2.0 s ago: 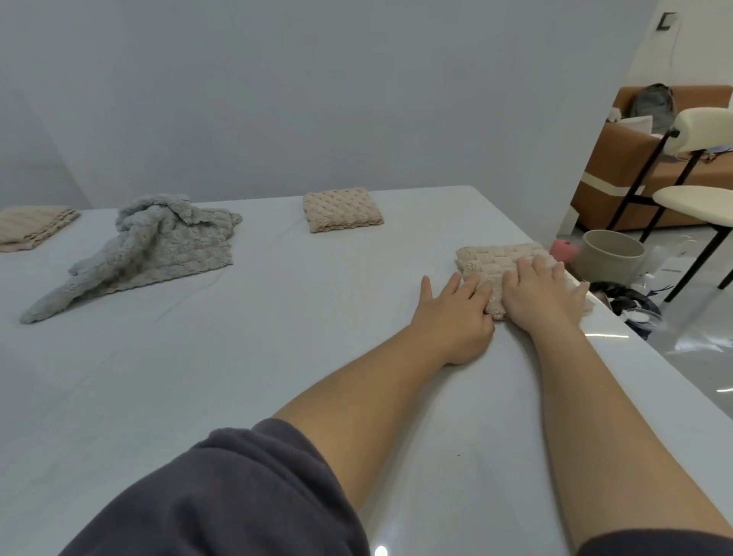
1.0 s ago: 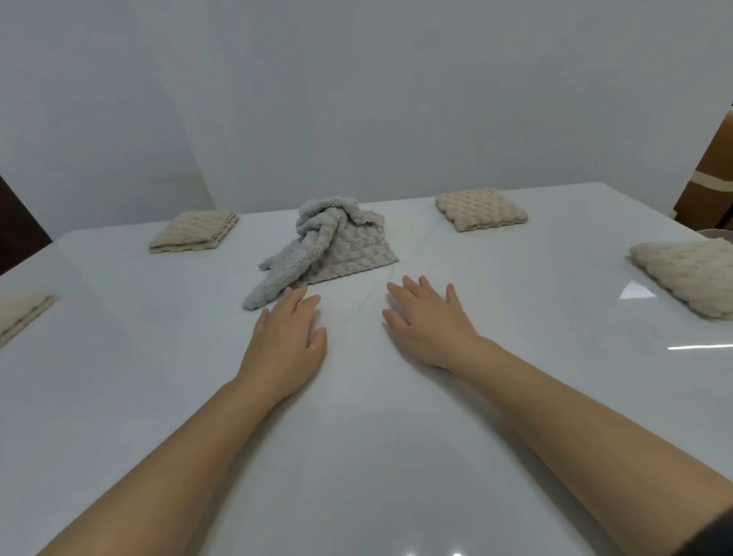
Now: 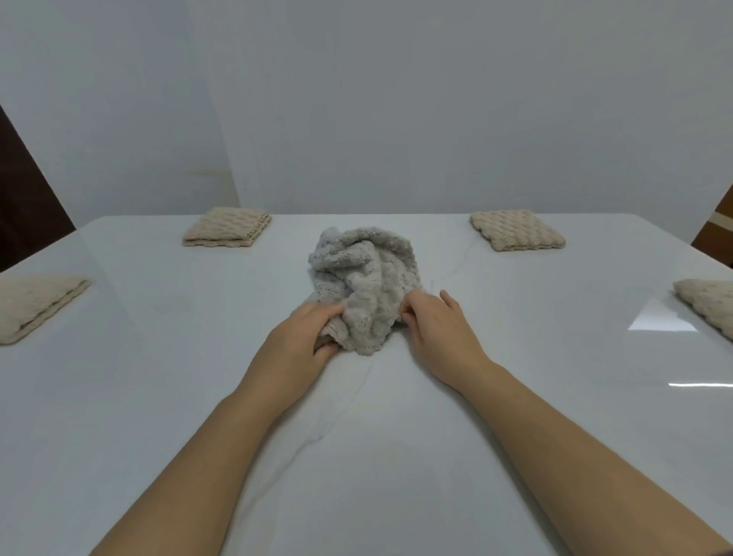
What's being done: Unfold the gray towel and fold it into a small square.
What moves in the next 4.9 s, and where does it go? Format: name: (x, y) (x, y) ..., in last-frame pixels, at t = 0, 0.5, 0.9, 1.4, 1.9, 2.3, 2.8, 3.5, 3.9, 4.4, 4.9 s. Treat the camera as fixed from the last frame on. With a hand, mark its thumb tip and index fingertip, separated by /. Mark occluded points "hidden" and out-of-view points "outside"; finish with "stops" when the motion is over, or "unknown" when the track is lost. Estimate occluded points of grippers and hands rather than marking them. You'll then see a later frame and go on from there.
gray textured towel: (366, 296) (382, 324) (409, 384) (380, 378) (393, 381) (397, 364) (395, 365) (394, 364) (396, 362) (395, 341) (395, 331)
left hand: (340, 341)/(350, 307) (321, 334)/(343, 340) (353, 343)/(361, 340) (330, 332)/(341, 317) (328, 331)/(338, 331) (329, 317)/(349, 342) (372, 335)/(359, 301) (366, 346)/(349, 310) (372, 380)/(369, 388) (373, 382)/(364, 385) (327, 381)/(356, 360)
right hand: (411, 310)/(406, 318) (423, 338)/(452, 363) (425, 299)/(419, 314) (357, 266)/(352, 260) (374, 296)/(373, 270) (398, 326)/(414, 296) (405, 335)/(413, 302) (412, 340)/(414, 308) (424, 353)/(416, 344) (410, 406)/(404, 355) (472, 362)/(457, 337)

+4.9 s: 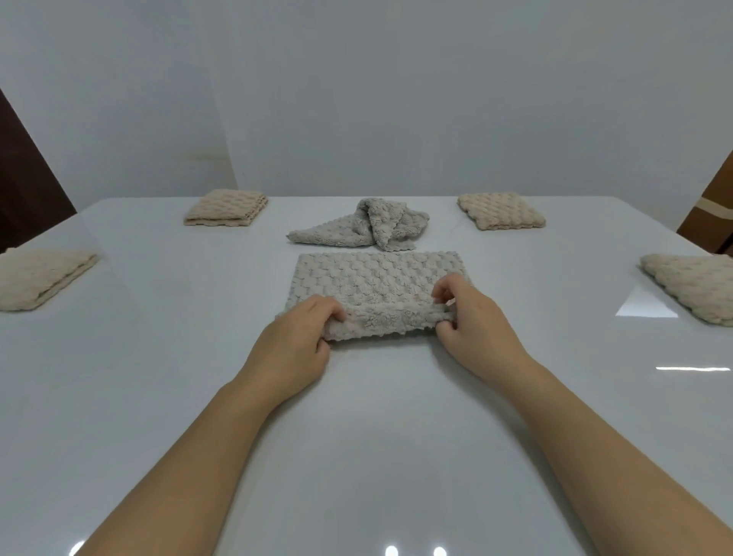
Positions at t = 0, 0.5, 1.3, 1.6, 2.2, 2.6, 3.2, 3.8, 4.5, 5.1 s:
gray textured towel: (381, 298) (382, 294) (384, 318) (378, 319) (380, 320) (382, 314) (383, 314) (385, 310) (387, 305) (382, 343)
left hand: (319, 338)/(344, 320) (294, 293)/(291, 306) (280, 292)/(270, 311) (288, 285)/(285, 299) (298, 293)/(307, 272) (309, 287)/(304, 280) (293, 273)/(296, 265) (285, 269)/(286, 272) (280, 269)/(286, 261) (288, 294)/(292, 302)
right hand: (448, 323)/(435, 299) (474, 301)/(474, 267) (478, 285)/(493, 304) (465, 278)/(472, 295) (453, 291)/(453, 274) (457, 283)/(460, 271) (476, 265)/(470, 275) (476, 261)/(472, 276) (489, 259)/(483, 263) (471, 285)/(477, 310)

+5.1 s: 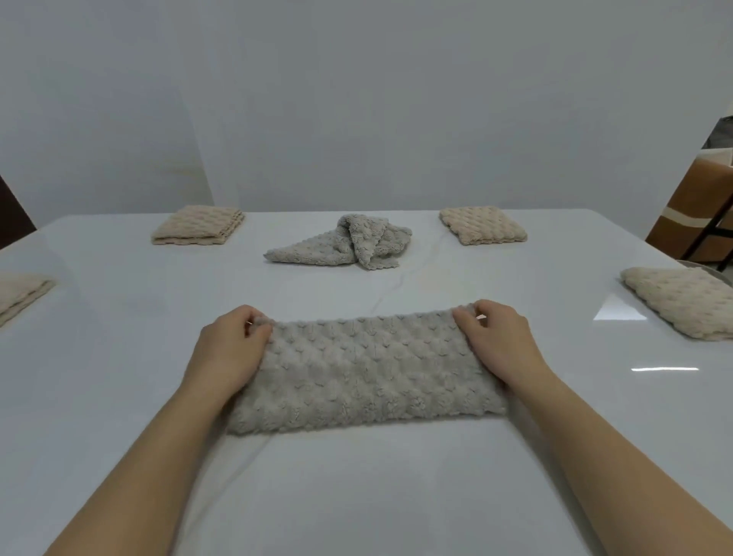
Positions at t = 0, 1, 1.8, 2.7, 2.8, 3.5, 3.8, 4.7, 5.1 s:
left hand: (264, 321)/(270, 329) (335, 346)/(325, 310) (312, 348)/(301, 313) (316, 349)/(302, 314) (329, 337)/(316, 300) (335, 344)/(324, 309) (319, 349)/(309, 313) (380, 349)/(371, 312) (305, 354)/(290, 319)
right hand: (458, 306)/(465, 332) (397, 347)/(401, 311) (397, 345)/(404, 311) (414, 339)/(424, 307) (395, 333)/(402, 296) (389, 342)/(396, 305) (407, 344)/(415, 310) (398, 345)/(406, 309) (395, 339)/(403, 304)

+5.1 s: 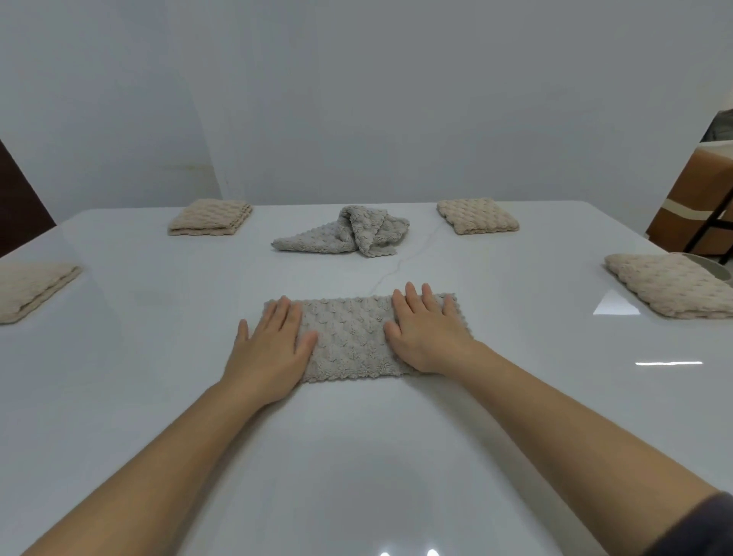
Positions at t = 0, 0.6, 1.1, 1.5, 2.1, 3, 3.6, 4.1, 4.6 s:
gray textured towel: (357, 337) (358, 338) (351, 337) (330, 341) (382, 324) (396, 334) (385, 347) stops
left hand: (308, 328)/(294, 299) (295, 320)/(264, 332) (271, 296)/(260, 295) (254, 300)/(241, 321) (335, 268)/(342, 270) (386, 328)/(376, 294) (342, 321)/(345, 314) (365, 341)/(340, 335) (369, 343)/(337, 342)
right hand: (389, 316)/(397, 285) (338, 333)/(349, 296) (326, 334)/(339, 298) (307, 333)/(320, 298) (406, 262)/(366, 284) (415, 302)/(423, 273) (394, 315)/(395, 282) (381, 312)/(383, 292) (382, 312)/(383, 293)

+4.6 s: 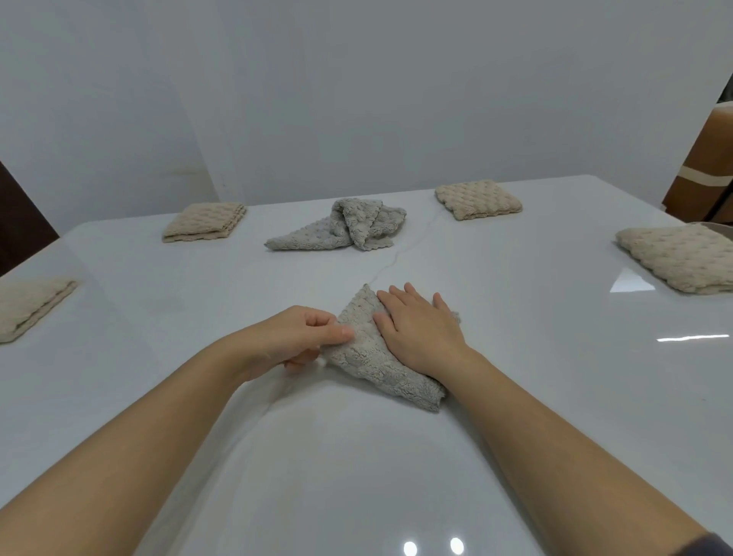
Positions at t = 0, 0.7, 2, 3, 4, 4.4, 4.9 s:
gray textured towel: (385, 349) (383, 353) (368, 349) (365, 350) (372, 349) (374, 348) (354, 351)
left hand: (363, 343)/(330, 343) (369, 323)/(370, 287) (351, 332)/(341, 297) (353, 331)/(343, 296) (386, 334)/(375, 287) (362, 345)/(350, 309) (305, 368)/(311, 375)
right hand: (379, 309)/(380, 288) (380, 306)/(377, 287) (393, 343)/(388, 352) (379, 366)/(369, 353) (418, 310)/(408, 283) (405, 319)/(398, 287) (351, 316)/(355, 292)

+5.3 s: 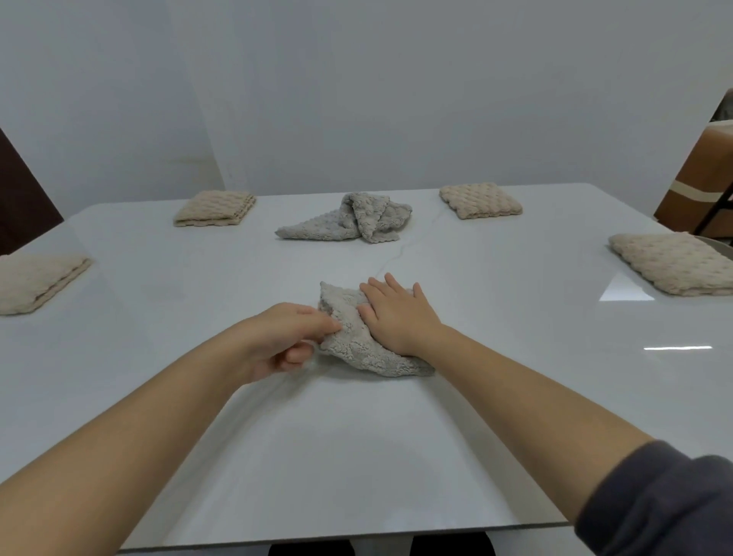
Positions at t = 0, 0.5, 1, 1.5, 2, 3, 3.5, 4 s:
gray textured towel: (366, 332) (364, 331) (367, 333) (342, 345) (337, 335) (82, 407) (95, 411) (99, 411)
left hand: (338, 326)/(335, 329) (346, 343)/(327, 345) (339, 373)/(348, 358) (294, 325)/(287, 349) (294, 304)/(283, 314) (8, 368)/outside (64, 393)/(74, 350) (79, 402)/(94, 350)
right hand: (362, 301)/(363, 281) (361, 301)/(362, 281) (363, 300)/(368, 284) (348, 314)/(352, 281) (337, 323)/(348, 290) (51, 421)/(88, 358) (86, 410)/(114, 355) (107, 395)/(131, 346)

